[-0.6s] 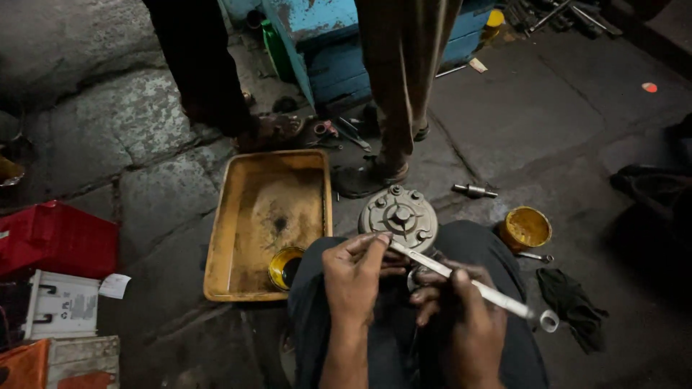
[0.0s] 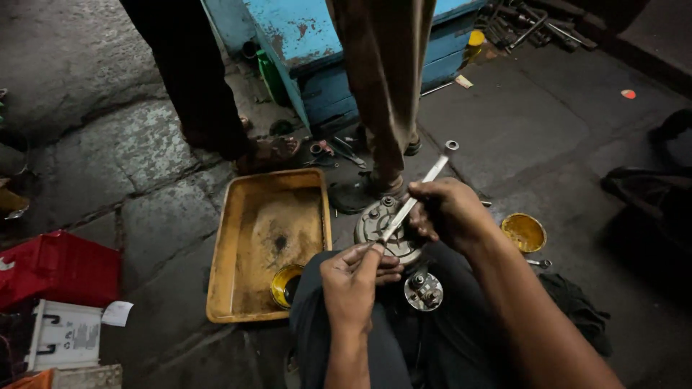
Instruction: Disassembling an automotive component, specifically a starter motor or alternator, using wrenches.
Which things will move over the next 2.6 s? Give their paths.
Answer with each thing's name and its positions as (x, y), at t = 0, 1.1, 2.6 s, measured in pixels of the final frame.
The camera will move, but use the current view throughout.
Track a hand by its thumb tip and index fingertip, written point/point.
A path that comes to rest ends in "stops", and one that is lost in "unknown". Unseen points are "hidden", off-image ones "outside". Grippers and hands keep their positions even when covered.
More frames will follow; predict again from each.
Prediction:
long silver ring wrench: (417, 194) (422, 210) (378, 332)
left hand: (376, 246)/(387, 244) (373, 251)/(382, 248) (369, 254)/(381, 257)
right hand: (416, 181)/(411, 201) (417, 204)/(418, 220) (378, 360)/(371, 349)

